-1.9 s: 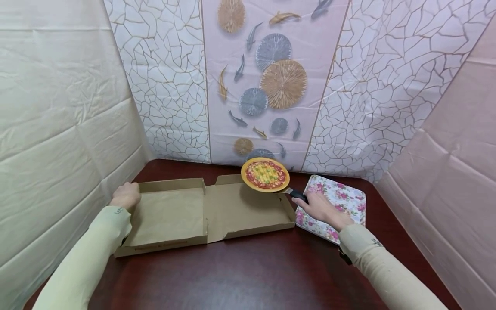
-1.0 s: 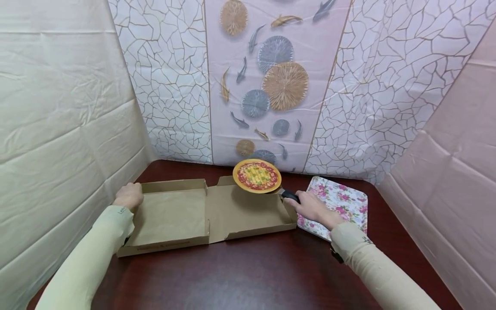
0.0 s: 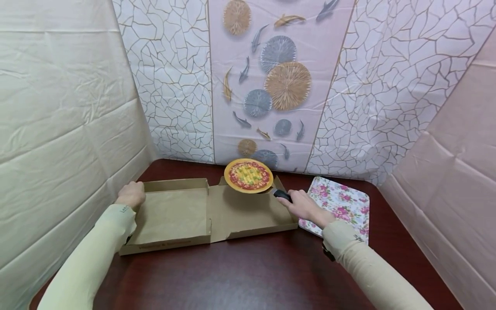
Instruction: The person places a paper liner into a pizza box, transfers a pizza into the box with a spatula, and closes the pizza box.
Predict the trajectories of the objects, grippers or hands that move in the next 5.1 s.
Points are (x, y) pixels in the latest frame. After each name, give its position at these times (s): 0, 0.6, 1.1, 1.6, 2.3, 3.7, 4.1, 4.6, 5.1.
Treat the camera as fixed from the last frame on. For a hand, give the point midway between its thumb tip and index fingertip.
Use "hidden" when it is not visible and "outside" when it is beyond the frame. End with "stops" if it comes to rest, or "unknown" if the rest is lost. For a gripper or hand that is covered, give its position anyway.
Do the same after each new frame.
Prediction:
round pizza: (249, 176) (242, 175) (238, 175) (234, 175) (226, 176) (216, 179) (213, 181) (209, 180) (204, 181)
metal spatula with black handle: (272, 191) (266, 191) (261, 190) (258, 190) (250, 190) (240, 192) (238, 194) (233, 194) (229, 193)
right hand: (287, 201) (282, 201) (278, 200) (274, 200) (267, 200) (257, 202) (255, 202) (250, 202) (245, 202)

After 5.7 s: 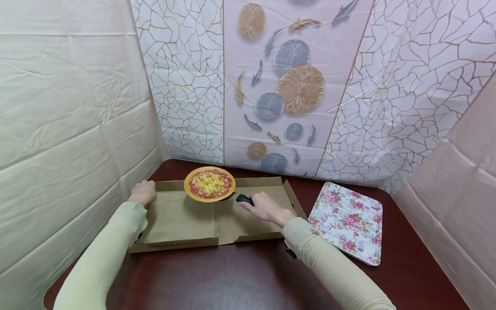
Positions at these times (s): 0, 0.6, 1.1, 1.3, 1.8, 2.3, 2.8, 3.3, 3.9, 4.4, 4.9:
round pizza: (209, 184) (206, 185) (202, 188) (200, 188) (195, 190) (193, 192) (190, 193) (187, 195) (183, 201) (182, 205) (180, 208)
metal spatula with black handle: (234, 197) (230, 197) (227, 201) (225, 200) (221, 202) (219, 203) (215, 203) (212, 204) (208, 209) (207, 213) (205, 214)
right hand: (250, 205) (247, 206) (243, 208) (242, 208) (238, 209) (235, 210) (233, 210) (230, 211) (226, 215) (225, 218) (224, 220)

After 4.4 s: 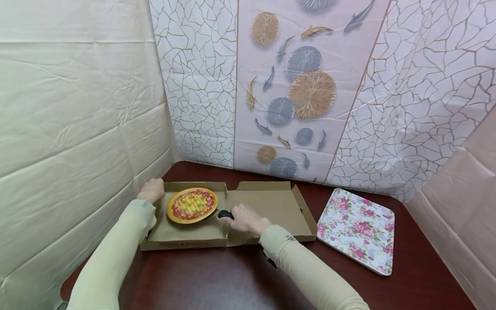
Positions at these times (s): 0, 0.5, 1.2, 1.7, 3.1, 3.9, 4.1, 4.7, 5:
right hand: (234, 219) (232, 221) (231, 222) (229, 221) (229, 211) (233, 210) (234, 209) (240, 210) (241, 210)

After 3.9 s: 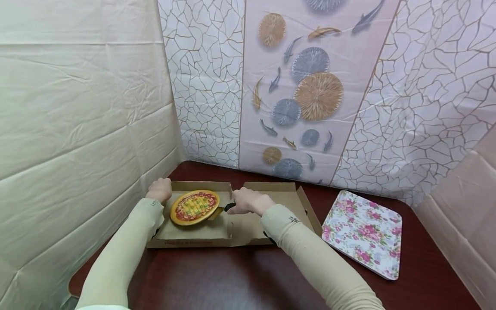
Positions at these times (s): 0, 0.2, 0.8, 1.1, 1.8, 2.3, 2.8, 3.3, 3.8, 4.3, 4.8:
right hand: (238, 210) (239, 210) (245, 210) (246, 210) (247, 211) (247, 211) (247, 211) (247, 210) (247, 209) (248, 208) (251, 209)

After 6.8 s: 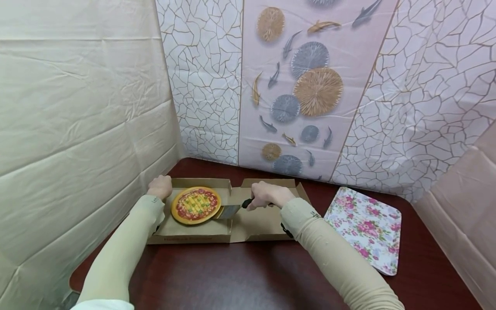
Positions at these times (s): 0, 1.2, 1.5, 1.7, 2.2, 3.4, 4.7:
metal spatula with black handle: (236, 208) (242, 209) (246, 209) (249, 208) (255, 205) (269, 194) (288, 190)
right hand: (256, 207) (265, 208) (268, 210) (270, 210) (276, 209) (289, 199) (307, 196)

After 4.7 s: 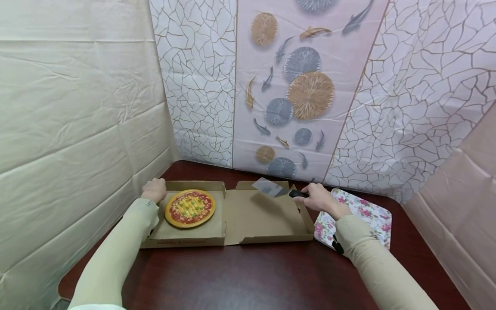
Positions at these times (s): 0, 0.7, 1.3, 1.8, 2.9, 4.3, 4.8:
metal spatula with black handle: (281, 191) (289, 190) (295, 191) (299, 191) (311, 192) (334, 196) (341, 198)
right hand: (301, 198) (307, 197) (313, 201) (318, 203) (330, 202) (353, 205) (360, 208)

